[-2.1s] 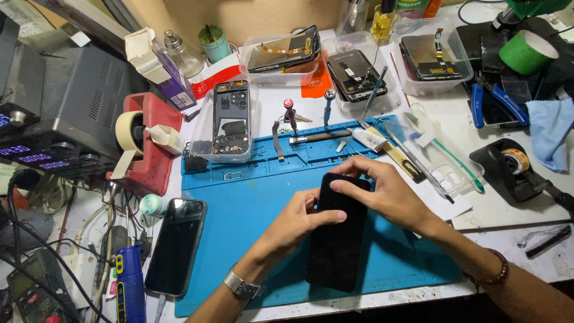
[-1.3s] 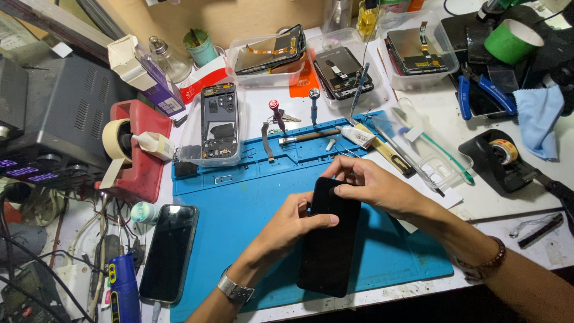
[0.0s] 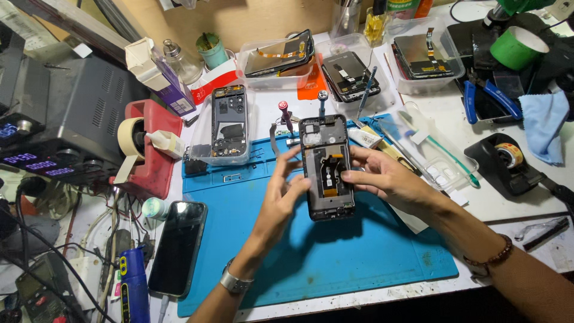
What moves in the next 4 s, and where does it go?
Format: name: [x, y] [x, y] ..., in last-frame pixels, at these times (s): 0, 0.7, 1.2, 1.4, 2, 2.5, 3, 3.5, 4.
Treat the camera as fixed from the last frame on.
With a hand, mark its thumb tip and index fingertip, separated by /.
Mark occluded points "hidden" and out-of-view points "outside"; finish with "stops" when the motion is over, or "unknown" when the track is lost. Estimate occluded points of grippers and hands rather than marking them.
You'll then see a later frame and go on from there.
phone body with black screen and exposed back: [327, 168] [320, 189] [320, 196] [320, 196] [320, 195] [317, 198] stops
dark plastic phone midframe: [230, 122] [230, 122] [230, 122] [230, 122] [229, 123] [231, 118] [249, 129] [425, 144] [396, 158]
left hand: [313, 182]/[305, 146] [326, 175]/[323, 176] [321, 194]/[319, 184] [322, 194]/[319, 173] [315, 192]/[314, 171] [316, 192]/[314, 172] [315, 193]/[315, 175] [309, 184]/[306, 167] [311, 188]/[313, 171]
right hand: [340, 176]/[325, 154] [334, 209]/[315, 174] [337, 161]/[346, 178] [334, 167]/[328, 161] [226, 115]/[201, 121] [216, 109]/[204, 105] [267, 131]/[260, 120] [401, 180]/[412, 171] [369, 148]/[381, 149]

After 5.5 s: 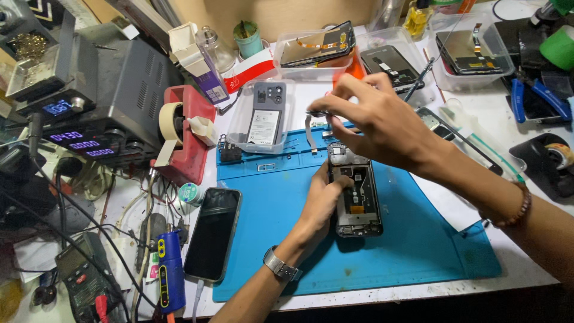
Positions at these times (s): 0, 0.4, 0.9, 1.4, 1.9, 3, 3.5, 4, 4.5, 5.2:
phone body with black screen and exposed back: [354, 189] [364, 195] [365, 198] [366, 198] [366, 200] [379, 209] [384, 211] [378, 203] [382, 207] [382, 215]
phone motherboard with cameras: [321, 113] [375, 153] [378, 154] [374, 156] [375, 161] [377, 170] [378, 171] [370, 166] [371, 170] [366, 180]
left hand: [351, 180]/[350, 166] [369, 191]/[368, 158] [369, 193]/[367, 161] [369, 195]/[372, 164] [369, 197]/[373, 165] [362, 176]/[381, 165] [367, 175]/[389, 175] [358, 169]/[379, 179] [360, 164]/[375, 176] [357, 172]/[355, 182]
right hand: [334, 124]/[314, 109] [384, 150]/[385, 138] [395, 156]/[392, 150] [400, 152]/[392, 148] [397, 156]/[391, 154] [397, 163]/[394, 156] [393, 162]/[391, 157] [389, 164]/[377, 151] [384, 170]/[377, 176] [377, 182]/[371, 184]

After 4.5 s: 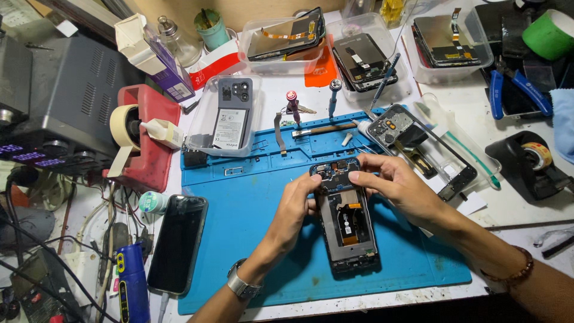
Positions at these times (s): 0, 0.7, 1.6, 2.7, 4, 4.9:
phone body with black screen and exposed back: [345, 216] [347, 224] [334, 212] [332, 210] [334, 215] [334, 216]
phone motherboard with cameras: [335, 176] [331, 185] [314, 178] [311, 177] [313, 181] [316, 183]
left hand: [321, 172]/[339, 183] [322, 177]/[320, 187] [315, 170]/[314, 181] [310, 168]/[307, 177] [337, 184]/[331, 173] [335, 187]/[334, 177]
right hand: [348, 176]/[342, 182] [341, 189]/[336, 190] [358, 164]/[352, 139] [359, 180]/[352, 154] [350, 174]/[342, 170] [342, 191]/[336, 180]

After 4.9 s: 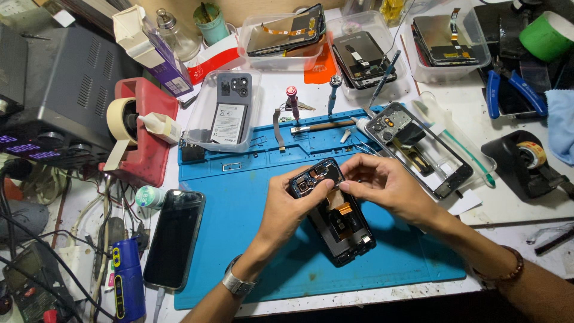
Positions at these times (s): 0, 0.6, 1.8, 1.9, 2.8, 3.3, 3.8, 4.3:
phone body with black screen and exposed back: [332, 212] [335, 212] [350, 209] [349, 209] [330, 206] stops
phone motherboard with cameras: [315, 179] [318, 178] [340, 172] [339, 173] [319, 171] [320, 172] [322, 175] [323, 176]
left hand: [333, 183]/[333, 174] [332, 184]/[333, 177] [336, 185]/[340, 164] [342, 185]/[345, 167] [326, 177]/[326, 176] [328, 179]/[329, 178] stops
right hand: [341, 188]/[335, 177] [347, 183]/[341, 181] [354, 168]/[350, 168] [352, 170]/[350, 170] [350, 175]/[335, 162] [348, 177]/[335, 165] stops

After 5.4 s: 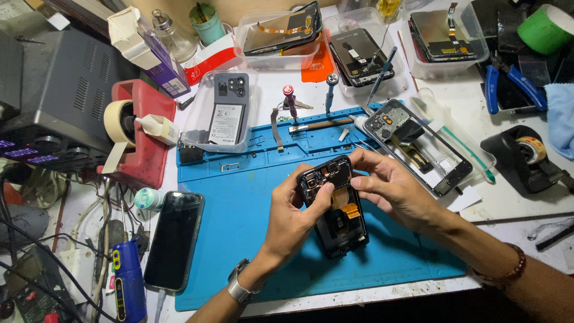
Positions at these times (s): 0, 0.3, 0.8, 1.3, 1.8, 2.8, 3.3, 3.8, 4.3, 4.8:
phone body with black screen and exposed back: [333, 206] [333, 206] [332, 206] [326, 205] [331, 208] [337, 205] [340, 208] stops
phone motherboard with cameras: [324, 177] [324, 176] [322, 175] [309, 170] [317, 173] [312, 177] [317, 182] [320, 188] stops
left hand: [329, 185]/[330, 181] [329, 184]/[330, 181] [328, 183]/[329, 180] [318, 173]/[322, 173] [327, 177]/[329, 177] [325, 181]/[320, 185] [330, 189]/[321, 192] [335, 195]/[327, 195] stops
right hand: [352, 180]/[339, 170] [350, 181]/[339, 171] [349, 182]/[336, 167] [343, 175]/[331, 166] [344, 180]/[344, 178] [347, 176]/[343, 163] [346, 180]/[338, 171] [350, 185]/[342, 181] stops

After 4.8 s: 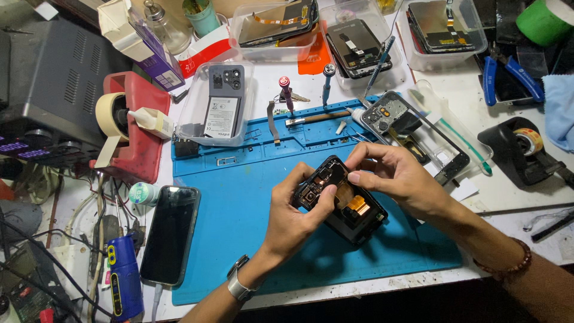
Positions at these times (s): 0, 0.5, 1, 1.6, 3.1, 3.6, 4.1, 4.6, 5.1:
phone body with black screen and exposed back: [340, 201] [342, 203] [331, 201] [330, 204] [323, 207] [317, 202] [318, 201] stops
phone motherboard with cameras: [319, 181] [321, 182] [310, 169] [312, 171] [309, 168] [301, 163] [301, 162] [299, 161] [297, 159]
left hand: [332, 188]/[326, 190] [334, 189]/[327, 190] [322, 173]/[315, 176] [326, 175]/[320, 177] [320, 170]/[314, 173] [310, 167]/[306, 168] [311, 165]/[306, 168] [311, 161]/[306, 164] [310, 158]/[305, 161]
right hand: [350, 178]/[342, 174] [351, 178]/[346, 175] [352, 172]/[338, 166] [344, 178]/[337, 170] [341, 184]/[332, 169] [341, 192]/[327, 162] [341, 188]/[326, 158] [341, 191]/[325, 156] [344, 200]/[320, 156]

